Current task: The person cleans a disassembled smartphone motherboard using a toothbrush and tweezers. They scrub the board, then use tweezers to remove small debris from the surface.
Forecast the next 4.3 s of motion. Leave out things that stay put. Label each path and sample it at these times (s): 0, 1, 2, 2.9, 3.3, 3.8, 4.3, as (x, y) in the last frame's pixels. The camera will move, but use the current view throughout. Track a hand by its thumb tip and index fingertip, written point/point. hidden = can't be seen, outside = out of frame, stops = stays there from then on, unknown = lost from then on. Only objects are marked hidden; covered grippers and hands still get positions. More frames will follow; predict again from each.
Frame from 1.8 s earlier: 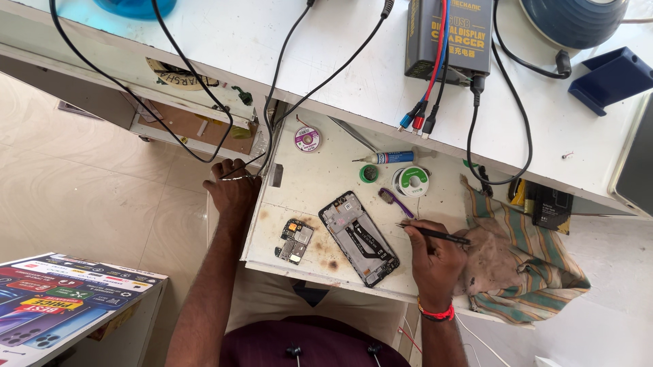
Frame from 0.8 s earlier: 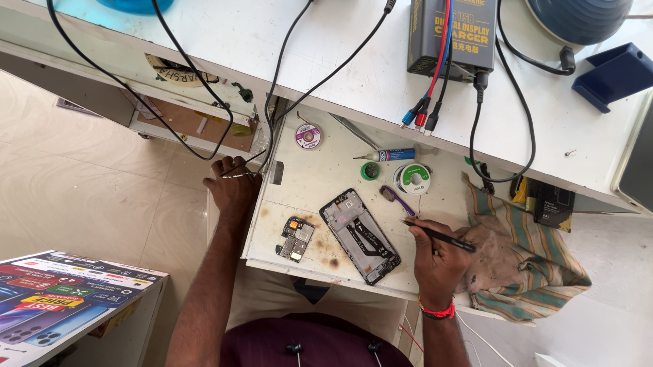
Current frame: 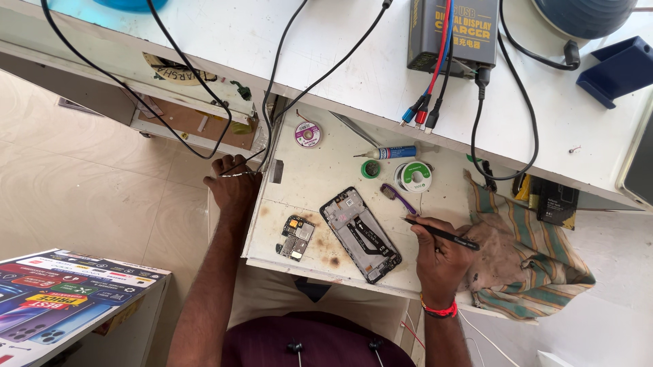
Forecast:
black tweezers: (442, 233) (439, 231) (437, 229) (435, 229) (434, 226) (428, 245) hidden
left hand: (255, 174)/(240, 164) (254, 174)/(239, 163) (254, 173)/(239, 163) (253, 173)/(239, 163) (252, 168)/(239, 157) (228, 246)/(212, 236) (316, 246)/(300, 207)
right hand: (413, 223)/(416, 218) (414, 221)/(416, 217) (412, 220)/(415, 217) (411, 220)/(415, 217) (411, 218)/(412, 216) (405, 225)/(410, 220) (408, 236)/(396, 220)

